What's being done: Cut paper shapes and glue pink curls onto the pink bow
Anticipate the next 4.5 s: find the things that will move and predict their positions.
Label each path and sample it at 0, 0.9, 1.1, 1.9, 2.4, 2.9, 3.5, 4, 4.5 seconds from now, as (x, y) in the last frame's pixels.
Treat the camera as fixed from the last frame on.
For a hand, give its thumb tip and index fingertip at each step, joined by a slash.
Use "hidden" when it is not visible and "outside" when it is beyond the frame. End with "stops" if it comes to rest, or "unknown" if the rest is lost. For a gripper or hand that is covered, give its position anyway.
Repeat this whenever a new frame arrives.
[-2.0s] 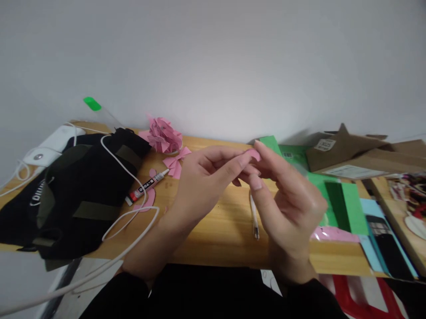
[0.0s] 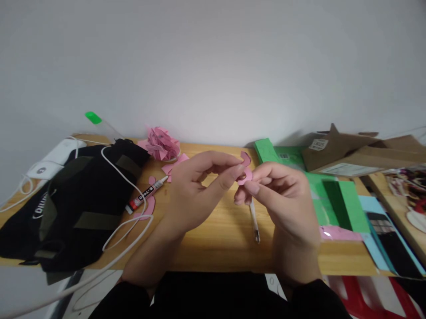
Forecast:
wavy pink paper strip: (246, 168) (238, 173) (236, 175) (245, 172) (262, 171) (254, 165) (253, 165) (254, 162) (260, 157)
small wavy pink paper strip: hidden (162, 226) (164, 227) (232, 168) (248, 164) (244, 152) (248, 151) (255, 153) (262, 152)
left hand: (240, 169)/(242, 168) (154, 191)/(154, 192) (165, 219)/(160, 224) (222, 176)/(226, 178) (240, 164)/(235, 166) (236, 164)/(240, 163) (232, 155)/(246, 159) (237, 162)/(254, 165) (241, 166)/(262, 163)
right hand: (242, 182)/(247, 188) (240, 180)/(242, 187) (237, 183)/(238, 191) (246, 182)/(248, 193) (260, 182)/(263, 192) (253, 175)/(255, 183) (255, 174)/(256, 185) (255, 171)/(258, 182) (260, 165)/(261, 178)

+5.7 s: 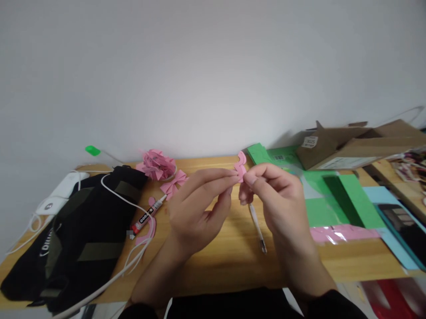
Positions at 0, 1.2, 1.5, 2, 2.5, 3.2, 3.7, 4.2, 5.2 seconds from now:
wavy pink paper strip: (241, 167) (256, 194) (256, 201) (252, 198) (254, 202) (253, 201) (251, 203) (254, 203) (248, 201)
small wavy pink paper strip: (239, 168) (254, 192) (255, 199) (251, 196) (254, 201) (252, 200) (251, 202) (253, 202) (247, 201)
left hand: (225, 184)/(241, 182) (247, 213)/(251, 209) (253, 233)/(251, 208) (252, 210)/(253, 202) (246, 206)/(252, 202) (241, 207)/(248, 200) (249, 208)/(251, 196) (245, 207)/(240, 228) (248, 217)/(250, 209)
right hand: (244, 176)/(246, 187) (271, 199)/(251, 176) (269, 213)/(258, 192) (263, 212)/(257, 189) (273, 208)/(266, 198) (267, 210)/(260, 200) (266, 209)/(263, 198) (267, 209)/(263, 199) (250, 193)/(252, 202)

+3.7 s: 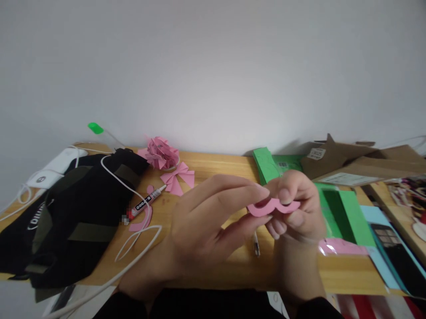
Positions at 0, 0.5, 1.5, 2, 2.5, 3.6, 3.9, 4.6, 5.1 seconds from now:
wavy pink paper strip: (274, 206) (276, 206) (270, 203) (272, 205) (270, 204) (258, 202) (257, 201) (265, 183) (264, 182)
small wavy pink paper strip: (273, 205) (275, 205) (269, 203) (271, 205) (269, 204) (256, 203) (256, 202) (264, 183) (264, 182)
left hand: (269, 211)/(278, 198) (265, 209)/(257, 230) (270, 219)/(275, 211) (272, 226)/(280, 219) (266, 215)/(276, 215) (281, 233)/(254, 219) (275, 229)/(260, 215) (252, 184)/(254, 186) (252, 186)/(246, 199)
right hand: (288, 214)/(287, 203) (289, 214)/(287, 203) (273, 195)/(271, 205) (272, 197)/(268, 207) (272, 195)/(269, 209) (263, 194)/(258, 208) (261, 193)/(258, 208) (266, 182)/(265, 191) (257, 184)/(263, 188)

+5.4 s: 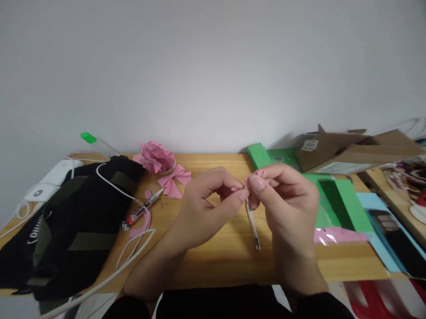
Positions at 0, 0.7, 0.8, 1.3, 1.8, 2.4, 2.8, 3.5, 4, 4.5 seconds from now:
wavy pink paper strip: (250, 180) (248, 187) (244, 189) (249, 185) (248, 186) (247, 186) (251, 187) (251, 190) (248, 185) (252, 184)
small wavy pink paper strip: (250, 181) (248, 188) (244, 189) hidden hidden hidden hidden hidden (248, 186) (250, 186)
left hand: (246, 190)/(239, 205) (249, 196)/(244, 213) (250, 194)/(244, 213) (253, 193)/(250, 213) (249, 190)/(248, 209) (247, 190)/(244, 211) (251, 193)/(252, 203) (251, 196)/(250, 209) (247, 192)/(249, 208) (251, 196)/(245, 214)
right hand: (248, 179)/(253, 179) (250, 178)/(252, 188) (247, 180)/(250, 192) (253, 180)/(255, 186) (250, 181)/(255, 189) (252, 182)/(251, 181) (251, 182)/(255, 188) (254, 185)/(256, 192) (249, 187)/(251, 186) (253, 178)/(255, 187)

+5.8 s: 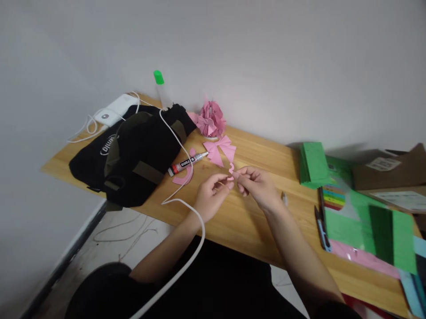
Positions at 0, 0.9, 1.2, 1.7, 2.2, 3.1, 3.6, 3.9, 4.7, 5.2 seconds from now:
wavy pink paper strip: (232, 172) (223, 171) (223, 172) (218, 168) (219, 170) (216, 170) (212, 173) (215, 174) (211, 172) (193, 183)
small wavy pink paper strip: (231, 175) (222, 172) (222, 173) (217, 169) (219, 171) (216, 171) (212, 174) (215, 175) (211, 173) (193, 183)
B-7000 glue tube: (185, 164) (194, 158) (189, 155) (184, 157) (188, 160) (182, 156) (182, 156) (185, 158) (182, 154) (182, 154)
left hand: (230, 184)/(230, 183) (191, 164)/(194, 155) (188, 161)/(190, 156) (184, 163)/(184, 149) (188, 167)/(187, 158) (184, 162)/(183, 148) (184, 162)/(183, 148) (187, 162)/(186, 152) (183, 156)/(182, 145) (184, 157)/(183, 145)
right hand: (230, 174)/(233, 180) (220, 168)/(221, 175) (220, 171)/(221, 177) (214, 166)/(215, 171) (216, 168)/(217, 174) (211, 172)/(214, 174) (209, 176)/(212, 179) (211, 175)/(213, 179) (207, 172)/(210, 176) (193, 185)/(195, 187)

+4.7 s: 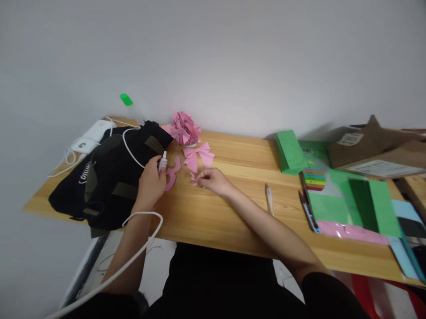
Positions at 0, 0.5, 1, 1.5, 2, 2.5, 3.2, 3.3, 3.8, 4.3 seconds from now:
wavy pink paper strip: (194, 178) (176, 192) (177, 196) (196, 181) (202, 178) (201, 179) (206, 175) (207, 175) (224, 180) (227, 203)
small wavy pink paper strip: (194, 179) (176, 193) (177, 197) (196, 182) (201, 179) (201, 180) (206, 176) (207, 176) (224, 181) (227, 203)
B-7000 glue tube: (162, 167) (161, 166) (161, 166) (167, 165) (169, 165) (174, 161) (170, 168) (170, 169) (167, 174) (167, 174)
pink paper bow: (198, 154) (198, 154) (198, 154) (198, 154) (198, 154) (198, 154) (198, 154) (199, 154) (212, 171) (220, 177)
left hand: (163, 168)/(161, 157) (164, 169)/(162, 157) (163, 170)/(165, 157) (168, 171)/(171, 162) (168, 174)/(172, 165) (171, 170)/(176, 161) (183, 154)/(180, 154) (186, 154)/(183, 152) (201, 176)/(198, 174) (222, 195)/(220, 201)
right hand: (190, 179)/(193, 182) (177, 194)/(178, 196) (179, 202)/(181, 205) (192, 182)/(195, 186) (198, 179)/(199, 182) (197, 179)/(200, 183) (203, 172)/(201, 175) (204, 172)/(203, 176) (220, 179)/(224, 185) (229, 206)/(230, 208)

